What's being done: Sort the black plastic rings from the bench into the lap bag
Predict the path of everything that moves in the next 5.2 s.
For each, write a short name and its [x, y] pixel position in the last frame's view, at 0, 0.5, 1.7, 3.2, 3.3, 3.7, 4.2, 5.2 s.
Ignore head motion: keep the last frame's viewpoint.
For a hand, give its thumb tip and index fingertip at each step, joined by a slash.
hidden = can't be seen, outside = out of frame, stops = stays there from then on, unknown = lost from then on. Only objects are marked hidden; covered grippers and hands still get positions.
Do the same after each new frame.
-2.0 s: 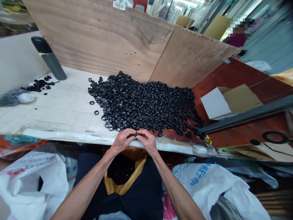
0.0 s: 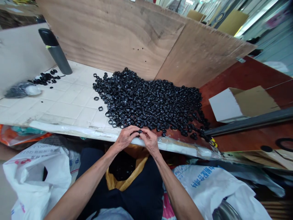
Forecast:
black plastic ring: [140, 131] [140, 131] [139, 130] hidden hidden [132, 151] hidden hidden

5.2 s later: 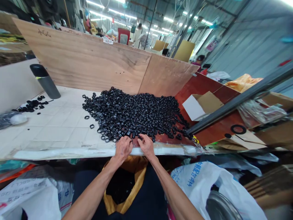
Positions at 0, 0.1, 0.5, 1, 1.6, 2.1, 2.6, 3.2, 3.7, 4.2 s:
black plastic ring: hidden [136, 136] [132, 139] [132, 139] [133, 140] [132, 138] [133, 138] [133, 140] [132, 140] [129, 146]
right hand: [139, 138]/[139, 136] [138, 137]/[138, 136] [133, 140]/[134, 140] [134, 140]/[134, 137] [134, 141]/[134, 139] [134, 139]/[134, 137] [135, 138]/[135, 135] [136, 139]/[134, 143] [134, 141]/[134, 141] [131, 146]/[130, 144]

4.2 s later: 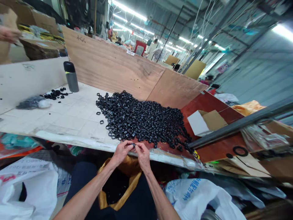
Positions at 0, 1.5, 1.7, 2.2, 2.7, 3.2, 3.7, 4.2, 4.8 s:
black plastic ring: [134, 145] [129, 165] [128, 166] [126, 168] hidden hidden hidden hidden hidden
black plastic ring: hidden hidden hidden hidden hidden [140, 139] [138, 138] [130, 137] [131, 136]
left hand: [133, 146]/[134, 145] [125, 166]/[130, 162] [123, 170]/[131, 167] [125, 168]/[128, 165] [127, 142]/[127, 141] [127, 143]/[128, 141] [129, 138]/[128, 136] stops
right hand: [136, 145]/[135, 144] [129, 161]/[130, 165] [129, 165]/[129, 167] [126, 169]/[127, 171] [139, 139]/[139, 139] [139, 140]/[140, 137] [139, 139]/[139, 138] [133, 138]/[134, 136] [130, 137]/[131, 132]

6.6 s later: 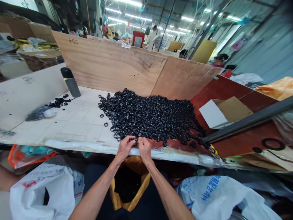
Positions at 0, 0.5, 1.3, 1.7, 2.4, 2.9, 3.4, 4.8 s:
black plastic ring: hidden hidden hidden [143, 137] [141, 138] [137, 139] stops
left hand: [135, 141]/[135, 138] [134, 140]/[134, 137] [135, 143]/[137, 140] [136, 142]/[137, 144] [135, 140]/[136, 137] [135, 139]/[136, 141] [135, 139]/[133, 134] [135, 139]/[136, 137]
right hand: [140, 138]/[137, 144] [137, 141]/[137, 144] [145, 139]/[143, 133] [144, 138]/[142, 136] [142, 141]/[142, 136] [139, 141]/[139, 137] [138, 140]/[138, 136] [137, 139]/[136, 137]

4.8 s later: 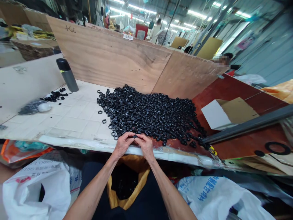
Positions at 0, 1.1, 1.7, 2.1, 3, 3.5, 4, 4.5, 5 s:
black plastic ring: hidden hidden hidden hidden hidden hidden hidden [145, 137] [135, 138]
left hand: [134, 138]/[135, 135] [134, 139]/[135, 136] [134, 139]/[135, 136] [134, 139]/[136, 136] [133, 138]/[135, 135] [134, 156]/[136, 154] [136, 142]/[135, 140] [135, 141]/[136, 138] [135, 141]/[134, 137]
right hand: [136, 138]/[135, 135] [137, 139]/[136, 137] [136, 138]/[135, 137] [136, 137]/[136, 135] [137, 139]/[136, 137] [141, 149]/[141, 149] [159, 143]/[164, 138] [146, 139]/[146, 136] [138, 140]/[138, 136]

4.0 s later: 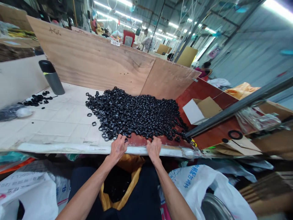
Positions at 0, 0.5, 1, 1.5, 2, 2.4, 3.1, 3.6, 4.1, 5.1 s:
black plastic ring: hidden [135, 137] [126, 138] [127, 138] [127, 138] [127, 138] [123, 139] [121, 151] [120, 153] [124, 165]
left hand: [127, 142]/[126, 140] [126, 141]/[127, 138] [126, 141]/[125, 137] [125, 139]/[125, 135] [126, 140]/[126, 136] [126, 141]/[127, 137] [124, 141]/[125, 138] [120, 154]/[122, 149] [121, 155]/[122, 151] [121, 168]/[126, 162]
right hand: [149, 141]/[153, 136] [137, 138]/[136, 135] [129, 139]/[129, 136] [130, 139]/[130, 134] [130, 140]/[129, 136] [128, 140]/[128, 138] [126, 140]/[125, 139] [124, 148]/[121, 155] [123, 155]/[124, 162] [123, 161]/[126, 164]

